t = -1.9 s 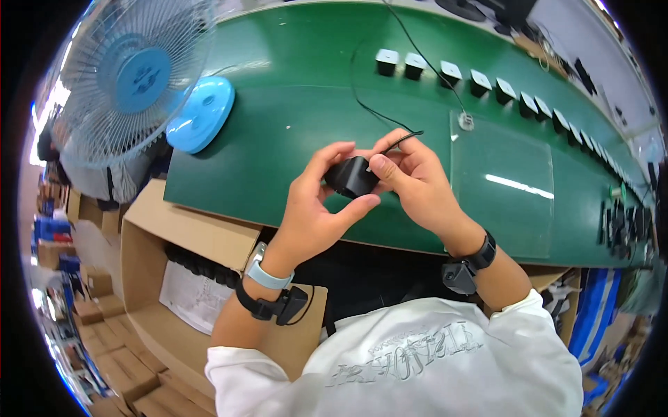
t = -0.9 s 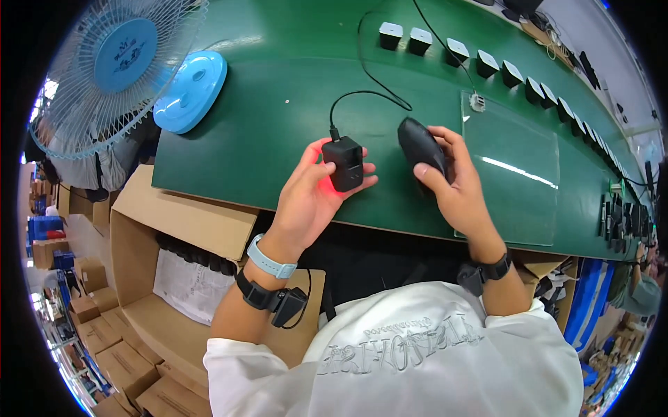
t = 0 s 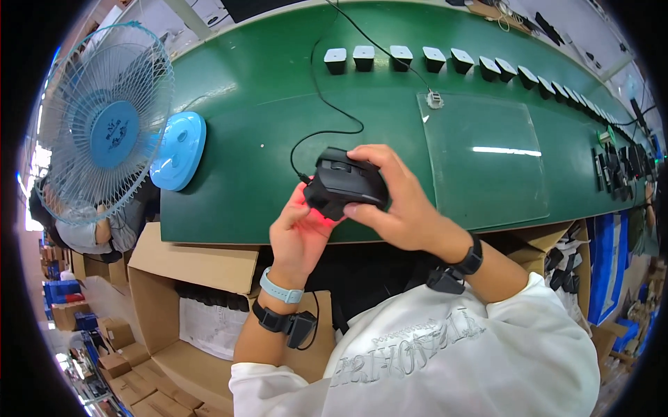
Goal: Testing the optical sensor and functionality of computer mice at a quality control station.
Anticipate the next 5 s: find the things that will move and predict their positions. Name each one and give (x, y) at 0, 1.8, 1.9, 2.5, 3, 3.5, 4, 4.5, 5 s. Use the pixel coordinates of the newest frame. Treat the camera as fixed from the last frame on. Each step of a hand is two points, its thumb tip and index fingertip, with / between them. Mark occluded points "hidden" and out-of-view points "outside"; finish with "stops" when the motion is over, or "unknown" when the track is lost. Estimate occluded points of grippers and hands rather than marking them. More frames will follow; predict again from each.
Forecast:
black computer mouse: (352, 180) (397, 162) (397, 162) (397, 162) (397, 162) (397, 162) (392, 160) (331, 196) (381, 189)
black charging cable: (350, 117) (344, 45) (341, 43) (274, 175) (332, 132) (340, 132) (338, 136) (331, 136) (328, 138)
black mouse charging dock: (322, 199) (275, 316) (276, 314) hidden hidden hidden hidden hidden hidden
black mouse charging dock: (335, 59) hidden hidden (266, 265) (336, 237) (325, 242) (292, 226) (309, 225) (280, 232)
left hand: (313, 203)/(315, 173) (280, 322)/(265, 312) (283, 322)/(268, 312) (306, 277)/(258, 227) (370, 244)/(346, 213) (365, 249)/(332, 222) (279, 210)/(307, 201) (327, 239)/(309, 205) (311, 231)/(296, 213)
right hand: (353, 209)/(353, 154) (346, 36)/(346, 31) (349, 36)/(345, 28) (297, 233)/(298, 231) (349, 217)/(349, 215) (334, 224)/(337, 222) (394, 178)/(393, 137) (328, 216)/(334, 166) (391, 212)/(372, 173)

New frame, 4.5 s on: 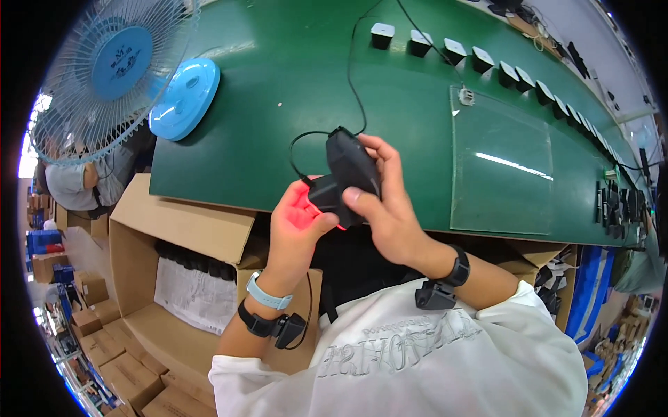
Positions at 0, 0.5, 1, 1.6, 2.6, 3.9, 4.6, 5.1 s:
black computer mouse: (353, 170) (401, 173) (418, 169) (418, 169) (418, 169) (409, 167) (364, 161) (360, 184)
black charging cable: (361, 107) (358, 108) (364, 104) (412, 63) (326, 92) (366, 111) (357, 101) (367, 117)
black mouse charging dock: (328, 196) (296, 199) (314, 215) (159, 242) hidden hidden hidden hidden
black mouse charging dock: (382, 35) (382, 35) (382, 35) hidden (331, 140) (316, 190) (339, 194) (323, 194)
left hand: (338, 215)/(322, 176) (322, 204)/(308, 182) (330, 213)/(313, 194) (188, 233)/(154, 218) (215, 267)/(197, 250) (297, 178)/(338, 172) (343, 208)/(326, 182) (327, 207)/(330, 172)
right hand: (348, 191)/(361, 138) (407, 198)/(397, 155) (317, 211)/(320, 192) (368, 31)/(374, 25) (353, 118)/(352, 122) (400, 181)/(403, 149) (362, 166)/(359, 129) (350, 220)/(365, 149)

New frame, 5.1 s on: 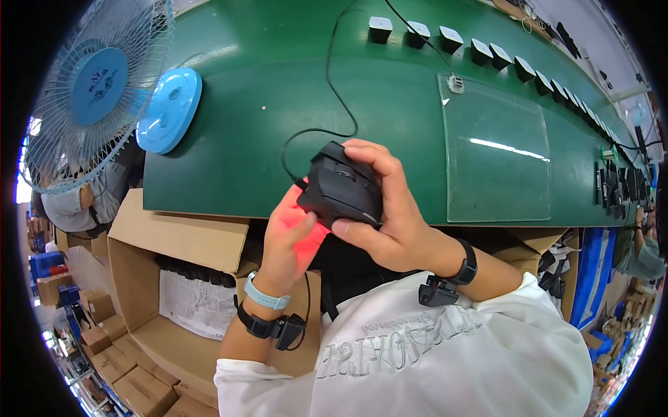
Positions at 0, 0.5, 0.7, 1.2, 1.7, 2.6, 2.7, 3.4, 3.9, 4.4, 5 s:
black computer mouse: (347, 186) (412, 156) (412, 156) (412, 156) (412, 156) (412, 156) (412, 156) (399, 156) (343, 152) (331, 180) (402, 158)
black charging cable: (350, 115) (347, 110) (351, 110) (312, 85) (353, 21) (333, 104) (345, 106) (348, 105) (340, 96) (342, 103) (346, 107)
black mouse charging dock: (311, 198) (314, 220) (316, 226) (271, 212) (209, 304) (224, 301) stops
black mouse charging dock: (380, 29) (380, 29) (380, 29) (380, 29) (364, 83) (332, 203) (336, 208) (315, 191) (325, 190) (300, 192) (297, 213)
left hand: (315, 212)/(317, 175) (335, 224)/(315, 203) (334, 223)/(314, 203) (268, 217)/(248, 199) (218, 308)/(203, 301) (357, 221)/(333, 165) (358, 222)/(339, 177) (288, 182)/(311, 156) (330, 201)/(311, 171) (304, 207)/(305, 166) (325, 217)/(304, 199)
right hand: (340, 223)/(348, 150) (367, 209)/(355, 178) (315, 227)/(318, 204) (310, 140)/(314, 136) (375, 25)/(377, 20) (337, 194)/(333, 188) (346, 187)/(341, 183) (390, 165)/(394, 131) (349, 150)/(338, 131) (326, 217)/(338, 139) (373, 197)/(363, 165)

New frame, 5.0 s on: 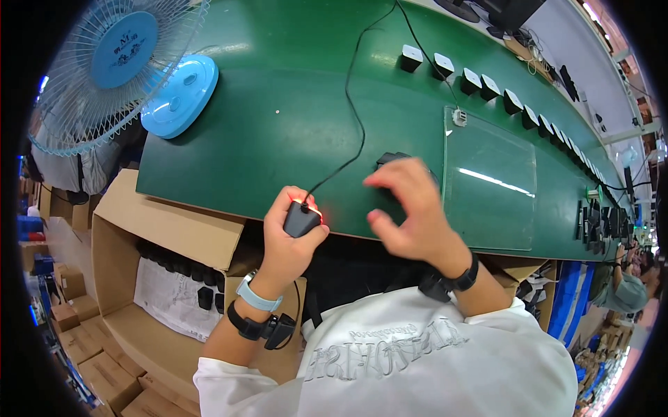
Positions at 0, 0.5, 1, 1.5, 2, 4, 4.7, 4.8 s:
black charging cable: (361, 125) (365, 114) (382, 60) (378, 60) (355, 94) (363, 126) stops
black mouse charging dock: (301, 219) (311, 220) (98, 258) (189, 294) hidden (195, 293) stops
black mouse charging dock: (411, 58) (411, 58) (397, 83) (380, 114) (361, 151) (303, 174) (317, 183) (325, 187)
left hand: (326, 226)/(309, 206) (325, 214)/(309, 199) (122, 238)/(100, 238) (204, 294)/(191, 285) (174, 259)/(154, 238) (283, 166)/(314, 155) (307, 180)/(322, 164) (316, 185)/(326, 166)
right hand: (375, 213)/(371, 182) (325, 196)/(333, 191) (402, 64)/(409, 60) (409, 53)/(412, 48) (386, 150)/(387, 149) unknown

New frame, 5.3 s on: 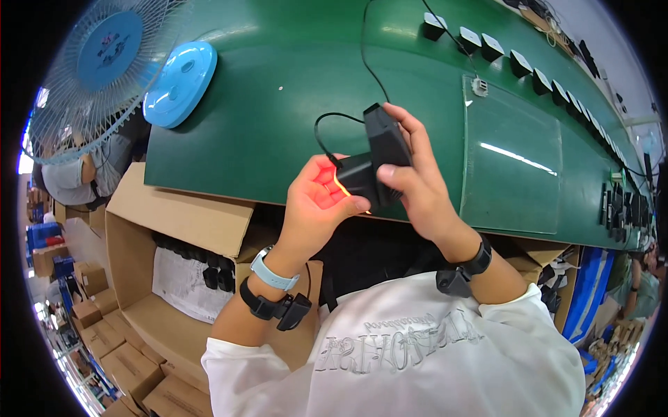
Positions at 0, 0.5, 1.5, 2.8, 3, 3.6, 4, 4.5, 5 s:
black computer mouse: (387, 148) (389, 161) (404, 160) (404, 160) (404, 160) (404, 160) (411, 154) (365, 145) (351, 168)
black charging cable: (377, 79) (386, 92) (353, 31) (335, 131) (381, 100) (387, 105) (378, 96) (371, 86) (368, 91)
black mouse charging dock: (357, 179) (323, 177) (235, 176) (198, 275) stops
black mouse charging dock: (433, 26) (433, 26) (433, 26) (303, 235) (347, 218) (336, 217) (305, 174) (337, 175) (317, 189)
left hand: (368, 202)/(349, 160) (326, 179)/(328, 151) (232, 189)/(203, 170) (348, 226)/(304, 150) (382, 227)/(363, 179) (380, 223)/(348, 175) (295, 160)/(325, 141) (348, 189)/(326, 153) (339, 213)/(323, 154)
right hand: (383, 170)/(384, 111) (392, 188)/(393, 130) (364, 72)/(370, 74) (343, 210)/(341, 206) (383, 194)/(372, 187) (356, 194)/(353, 188) (416, 166)/(423, 119) (371, 150)/(362, 115) (348, 204)/(363, 122)

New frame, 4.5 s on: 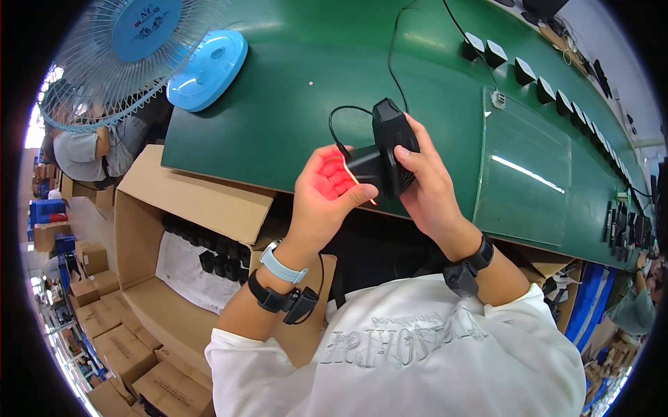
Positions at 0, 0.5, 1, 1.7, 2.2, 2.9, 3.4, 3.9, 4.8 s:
black computer mouse: (395, 144) (386, 162) (378, 165) (442, 150) (449, 157) stops
black charging cable: (400, 90) (398, 93) (394, 94) (403, 96) (411, 103) (441, 40) (433, 32) (359, 105) (421, 105)
black mouse charging dock: (365, 170) (345, 181) (342, 178) (329, 186) (348, 200) (162, 257) (206, 251) hidden hidden
black mouse charging dock: (473, 46) (473, 46) (473, 46) (473, 46) (473, 46) hidden hidden (322, 214) (364, 194)
left hand: (371, 186)/(351, 149) (364, 207)/(350, 149) (360, 206)/(353, 151) (343, 211)/(335, 174) (362, 199)/(349, 175) (167, 252)/(162, 248) (209, 255)/(195, 247) (341, 211)/(313, 146) (389, 215)/(366, 175)
right hand: (398, 149)/(389, 116) (374, 198)/(394, 122) (367, 197)/(397, 128) (441, 171)/(451, 130) (354, 192)/(361, 179) (468, 29)/(475, 30) (464, 36)/(471, 37) (357, 209)/(353, 197) (385, 181)/(383, 173)

